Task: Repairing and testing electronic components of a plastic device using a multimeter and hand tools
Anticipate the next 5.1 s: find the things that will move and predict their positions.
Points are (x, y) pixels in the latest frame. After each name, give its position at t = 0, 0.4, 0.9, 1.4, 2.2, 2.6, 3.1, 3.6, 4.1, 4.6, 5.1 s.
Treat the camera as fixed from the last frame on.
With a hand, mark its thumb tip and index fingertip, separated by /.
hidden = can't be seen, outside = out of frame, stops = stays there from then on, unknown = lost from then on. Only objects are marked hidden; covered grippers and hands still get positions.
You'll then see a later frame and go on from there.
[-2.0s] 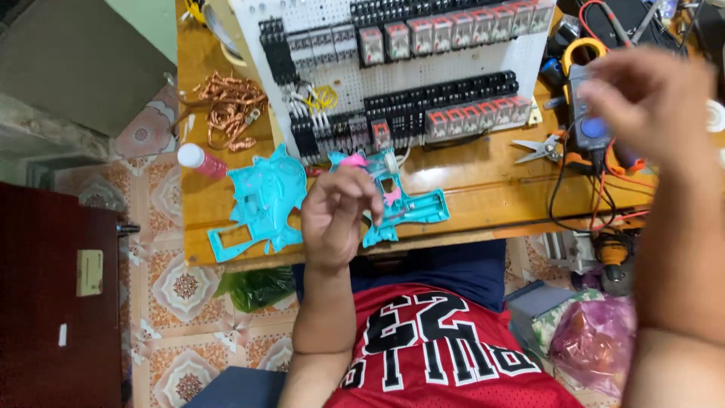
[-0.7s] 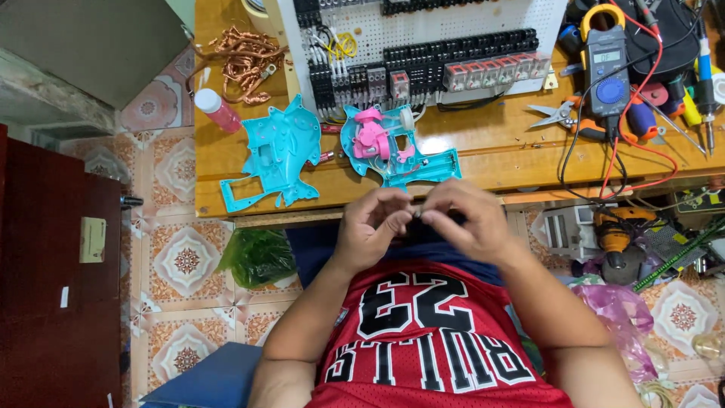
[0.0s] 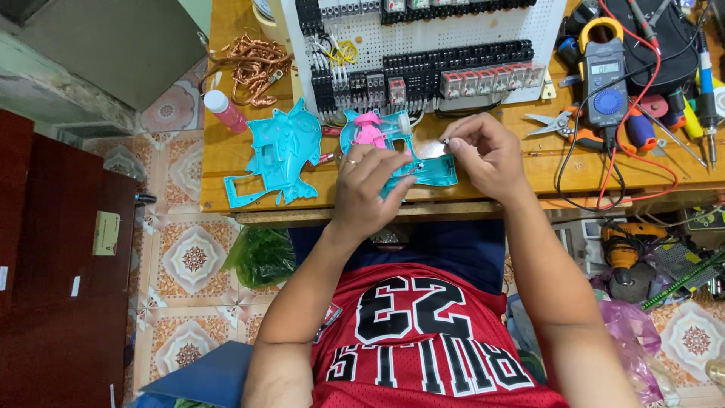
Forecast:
small metal component: (444, 142) (448, 146) (451, 140) (456, 149) (463, 152) stops
left hand: (414, 176)/(412, 158) (416, 170)/(421, 154) (403, 163)/(414, 150) (403, 160)/(399, 150) (403, 172)/(399, 154) (403, 172)/(405, 167) (402, 178)/(404, 183) (405, 175)/(402, 178) (406, 174)/(406, 178) (404, 173)/(403, 176) (394, 172)/(392, 159)
right hand: (452, 139)/(452, 137) (456, 141)/(457, 127) (457, 134)/(452, 128) (466, 147)/(462, 139) (405, 173)/(400, 162) (409, 172)/(408, 166) (407, 180)/(403, 177) (408, 172)/(408, 172) (408, 173)/(407, 175) (408, 173)/(405, 173) (409, 164)/(406, 164)

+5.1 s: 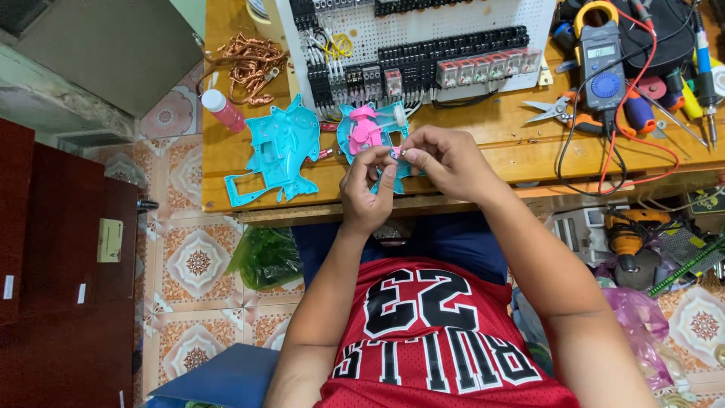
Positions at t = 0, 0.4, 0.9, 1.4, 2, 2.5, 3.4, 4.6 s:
left hand: (390, 163)/(387, 150) (400, 165)/(392, 154) (400, 161)/(400, 161) (399, 164)/(401, 169) (394, 159)/(396, 158) (393, 162)/(385, 153) (394, 163)/(385, 157) (394, 168)/(388, 161)
right hand: (405, 155)/(402, 155) (403, 156)/(400, 155) (405, 161)/(401, 153) (406, 165)/(402, 166) (452, 140)/(447, 135) (474, 148)/(473, 144) (525, 158)/(518, 149) (657, 181)/(666, 181)

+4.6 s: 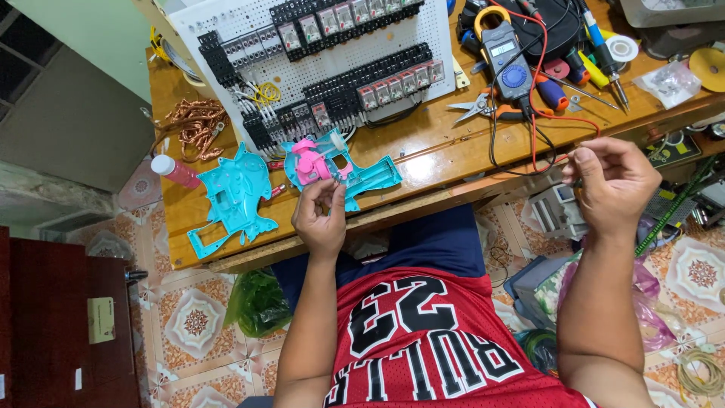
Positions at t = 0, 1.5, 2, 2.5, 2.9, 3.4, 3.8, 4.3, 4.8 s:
blue soldering iron with bundled black cord: (600, 48) (599, 34) outside (544, 41) (438, 106) (372, 228) (373, 231) (377, 229) (380, 229)
left hand: (342, 187)/(334, 182) (341, 184)/(333, 179) (343, 186)/(335, 181) (346, 186)/(329, 178) (328, 181)/(329, 144) (367, 214)/(376, 187) (382, 219)/(383, 207) (378, 206)/(391, 196) (383, 204)/(396, 200)
right hand: (578, 147)/(586, 146) (599, 52)/(617, 30) outside/(655, 4) unknown

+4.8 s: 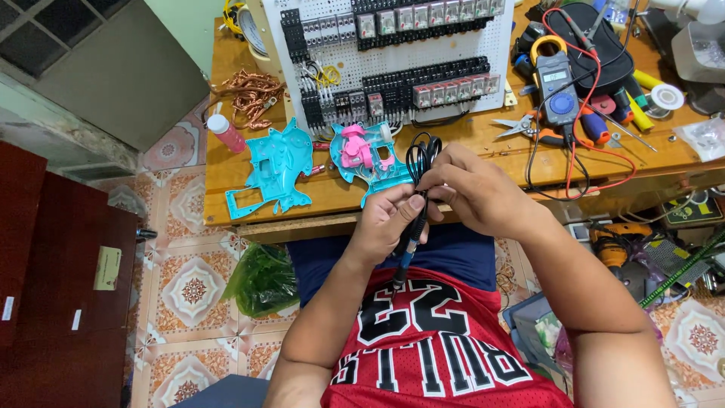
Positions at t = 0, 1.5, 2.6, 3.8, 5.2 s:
blue soldering iron with bundled black cord: (416, 218) (418, 211) (422, 213) (427, 208) (420, 198)
left hand: (423, 195)/(434, 194) (425, 192)/(426, 188) (417, 191)/(430, 184) (422, 196)/(440, 178) (425, 195)/(429, 165)
right hand: (429, 187)/(420, 185) (421, 181)/(419, 178) (437, 172)/(436, 176) (437, 186)/(439, 181) (431, 190)/(434, 185)

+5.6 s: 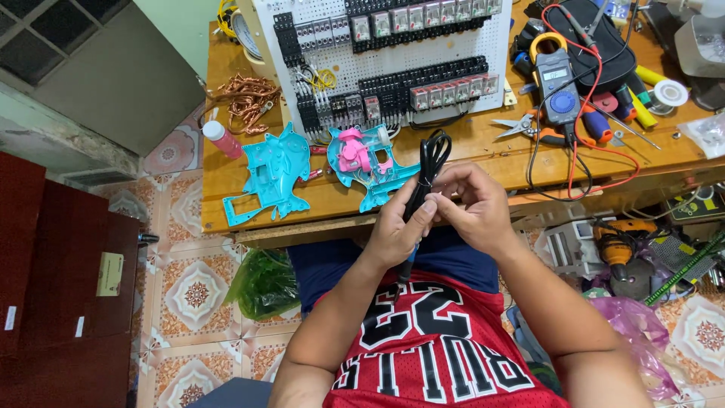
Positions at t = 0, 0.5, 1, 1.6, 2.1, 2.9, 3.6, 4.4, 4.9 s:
blue soldering iron with bundled black cord: (418, 202) (423, 200) (423, 197) (425, 198) (423, 197) (416, 194) (419, 193) (426, 196) (446, 198)
left hand: (428, 201)/(430, 169) (433, 206)/(431, 171) (425, 201)/(422, 171) (435, 207)/(428, 176) (418, 203)/(424, 187) (415, 198)/(421, 180) (418, 197)/(430, 184) (419, 200)/(425, 182) (437, 211)/(446, 186)
right hand: (436, 193)/(441, 180) (440, 194)/(448, 178) (435, 192)/(445, 183) (440, 185)/(443, 184) (441, 186)/(438, 190) (427, 195)/(432, 183) (434, 188)/(435, 184) (441, 191)/(438, 190) (451, 189)/(449, 194)

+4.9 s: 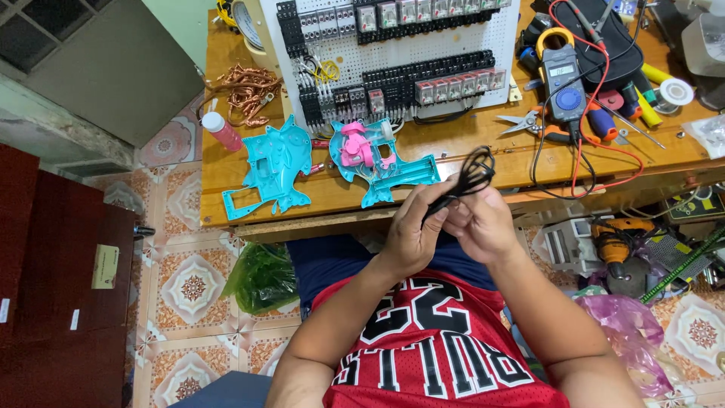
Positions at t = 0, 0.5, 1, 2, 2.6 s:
blue soldering iron with bundled black cord: (451, 195) (461, 209) (462, 215) (471, 299) (382, 194)
left hand: (443, 208)/(452, 183) (451, 222)/(463, 185) (448, 217)/(460, 173) (472, 282)/(464, 304) (378, 180)/(402, 176)
right hand: (455, 186)/(454, 191) (449, 211)/(455, 203) (457, 194)/(453, 193) (479, 307)/(484, 308) (484, 146)/(491, 143)

